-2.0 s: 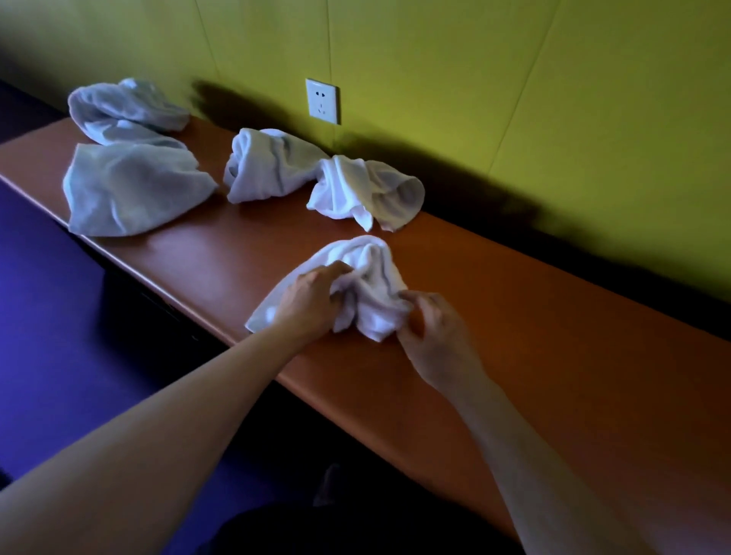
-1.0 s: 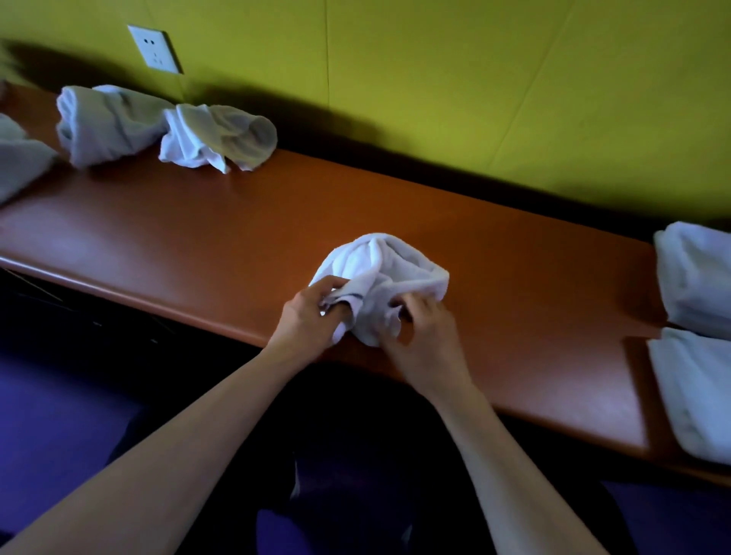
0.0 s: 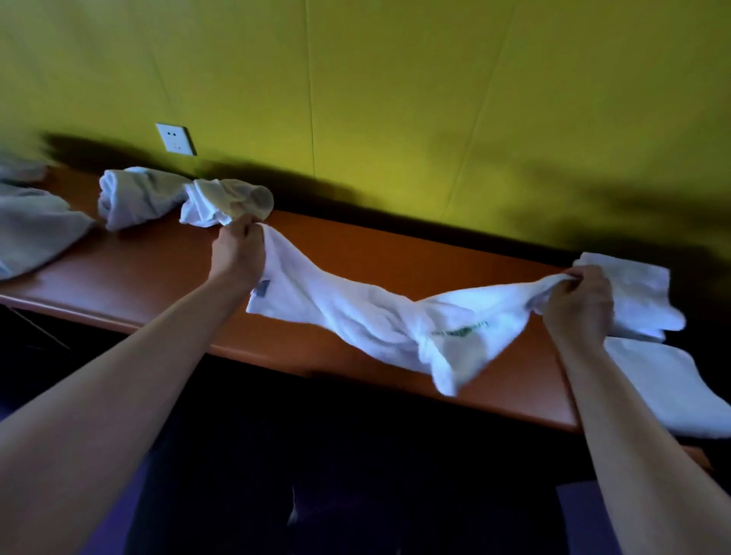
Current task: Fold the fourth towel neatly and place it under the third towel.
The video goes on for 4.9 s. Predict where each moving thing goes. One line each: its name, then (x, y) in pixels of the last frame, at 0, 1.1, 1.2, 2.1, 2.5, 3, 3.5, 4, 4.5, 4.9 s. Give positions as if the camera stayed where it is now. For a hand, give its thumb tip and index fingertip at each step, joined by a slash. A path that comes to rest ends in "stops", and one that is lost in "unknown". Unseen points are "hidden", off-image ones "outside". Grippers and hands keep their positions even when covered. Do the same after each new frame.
white towel with green lettering: (394, 326) (387, 322) (386, 321) (419, 323) (415, 377) (393, 324) (391, 313) (392, 313) (387, 313) (382, 301)
left hand: (250, 231)/(266, 236) (297, 308)/(326, 297) (302, 314)/(313, 306) (230, 257)/(215, 247) (148, 197)/(145, 182) (243, 252)/(242, 247) (284, 234)/(278, 228) (387, 305)/(387, 294) (506, 398)/(506, 381) (469, 350)/(467, 347)
right hand: (573, 281)/(569, 276) (463, 377)/(461, 356) (465, 365)/(464, 355) (659, 309)/(657, 294) outside (554, 271)/(550, 267) (517, 263)/(518, 261) (489, 301)/(490, 289) (506, 284)/(515, 294) (507, 271)/(509, 271)

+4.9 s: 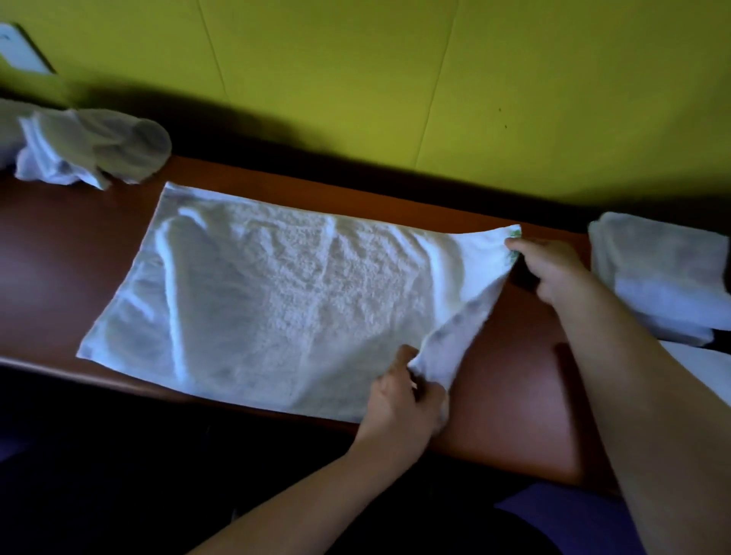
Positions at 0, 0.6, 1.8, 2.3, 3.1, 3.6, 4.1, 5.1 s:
white towel with green lettering: (303, 303) (220, 298) (228, 297) (236, 327) (254, 317) (278, 307) (283, 307) (308, 318)
left hand: (432, 380)/(428, 378) (174, 328)/(177, 321) (112, 343)/(81, 348) (91, 382)/(71, 359) (104, 297)/(109, 315) (174, 268)/(152, 246) (260, 362)/(266, 329) (222, 375)/(225, 368)
right hand: (500, 245)/(502, 245) (292, 161)/(283, 165) (290, 360)/(319, 352) (346, 388)/(362, 377) (355, 295)/(358, 308) (349, 258)/(363, 235) (318, 322)/(325, 301) (323, 414)/(328, 399)

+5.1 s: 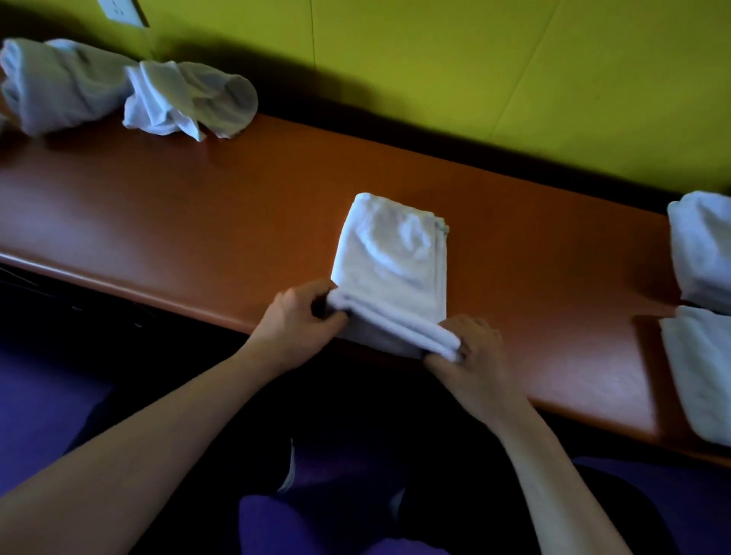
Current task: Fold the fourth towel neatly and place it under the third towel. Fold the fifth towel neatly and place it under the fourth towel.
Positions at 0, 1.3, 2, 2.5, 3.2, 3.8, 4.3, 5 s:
white towel with green lettering: (391, 275) (405, 290) (725, 350) outside outside stops
left hand: (340, 311)/(336, 307) (374, 278)/(363, 230) outside outside (634, 339)/(638, 294) (317, 253)/(321, 211) (186, 173)/(183, 131) (189, 149)/(196, 152)
right hand: (431, 353)/(431, 342) (451, 291)/(448, 304) outside outside (676, 335)/(687, 294) (386, 227)/(384, 191) (239, 134)/(249, 131) (272, 143)/(276, 124)

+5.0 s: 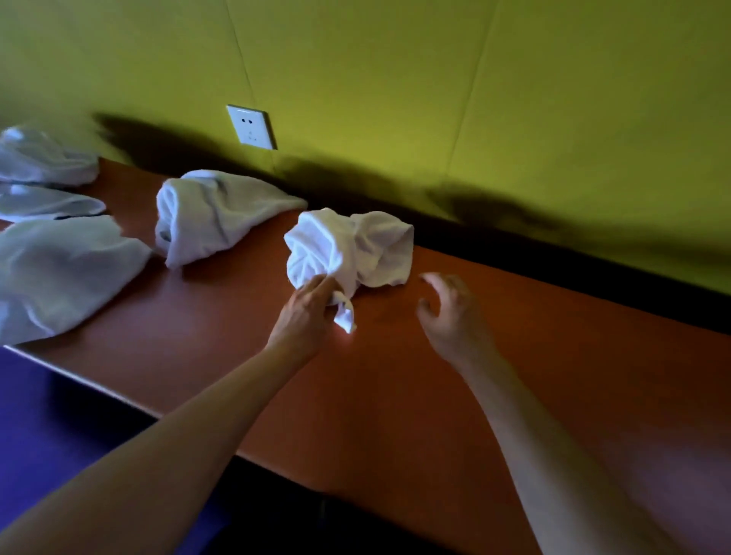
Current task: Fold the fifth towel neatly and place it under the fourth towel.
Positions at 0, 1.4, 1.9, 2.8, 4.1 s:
white towel: (348, 254) (448, 435) (444, 491) (486, 518) (498, 429)
left hand: (335, 305)/(340, 306) (344, 303)/(359, 297) (273, 310)/(284, 378) outside/(12, 79) (299, 257)/(291, 262)
right hand: (422, 300)/(423, 275) (537, 460)/(600, 500) outside/(617, 540) outside outside

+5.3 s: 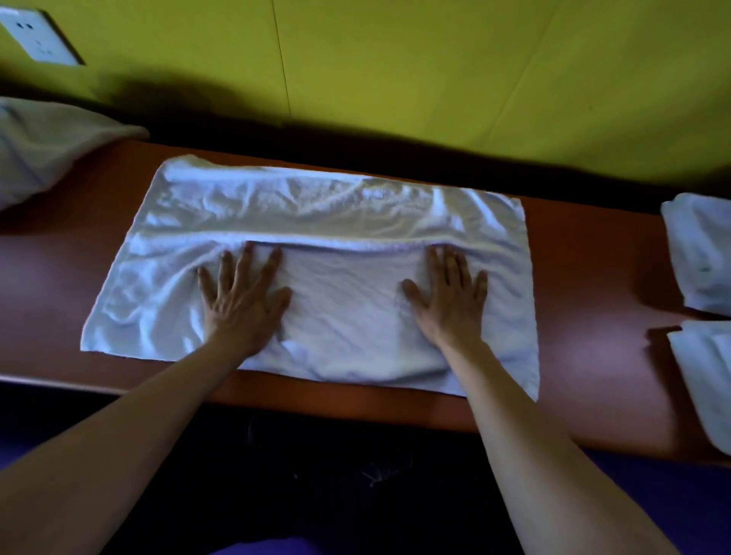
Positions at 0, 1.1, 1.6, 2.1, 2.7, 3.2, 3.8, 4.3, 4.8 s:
white towel: (331, 275) (342, 291) (293, 300) (225, 291) (229, 283) (309, 298) (319, 309) (304, 359) (316, 297)
left hand: (285, 293)/(275, 254) (503, 422)/(498, 407) (397, 364)/(396, 403) (109, 314)/(130, 330) (118, 338)/(83, 318) (212, 366)/(209, 320) (182, 422)/(219, 383) (165, 384)/(150, 403) (207, 220)/(187, 251)
right hand: (409, 282)/(435, 248) (516, 254)/(516, 255) (500, 159)/(494, 170) (239, 108)/(245, 115) (276, 312)/(281, 300) (368, 407)/(381, 360) (417, 424)/(408, 409) (445, 381)/(441, 380) (427, 234)/(425, 243)

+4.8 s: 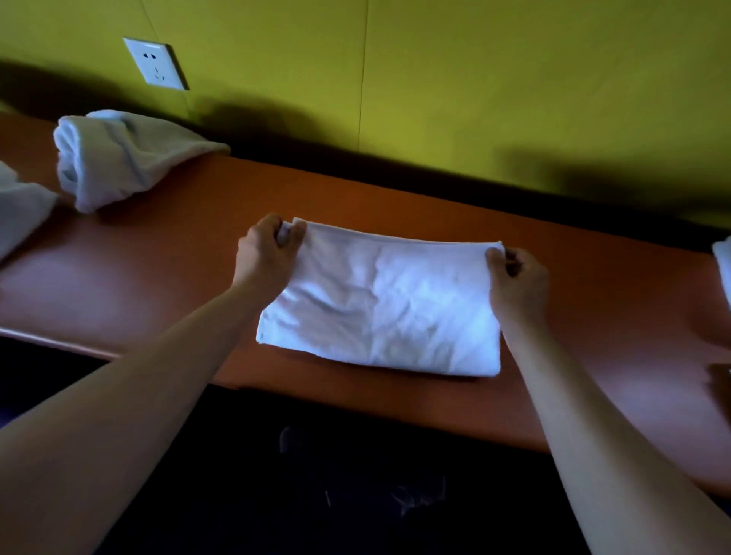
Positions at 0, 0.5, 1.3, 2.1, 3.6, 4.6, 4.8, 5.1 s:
white towel: (386, 300) (378, 311) (402, 320) (398, 345) (533, 394) outside outside outside
left hand: (299, 220)/(279, 246) (344, 330)/(347, 293) (342, 434)/(382, 388) (339, 331)/(331, 356) (476, 358)/(481, 325) outside outside outside
right hand: (495, 249)/(491, 258) (425, 300)/(423, 273) (414, 380)/(450, 357) (434, 422)/(435, 387) (600, 398)/(590, 395) outside outside outside

